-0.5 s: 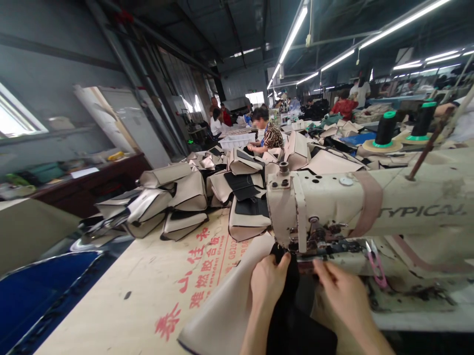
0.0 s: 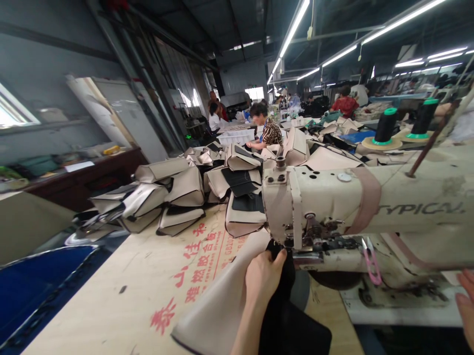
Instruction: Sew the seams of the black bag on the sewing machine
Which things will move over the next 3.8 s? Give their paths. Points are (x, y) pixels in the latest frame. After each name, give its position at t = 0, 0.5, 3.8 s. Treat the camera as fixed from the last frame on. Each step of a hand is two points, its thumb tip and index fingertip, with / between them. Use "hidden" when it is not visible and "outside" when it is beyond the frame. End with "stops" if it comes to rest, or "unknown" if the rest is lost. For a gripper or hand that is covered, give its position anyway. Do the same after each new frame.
black and beige fabric bag: (253, 301) (252, 303) (215, 320)
left hand: (281, 250)/(276, 271) (281, 252)/(276, 272) (231, 309)/(231, 296)

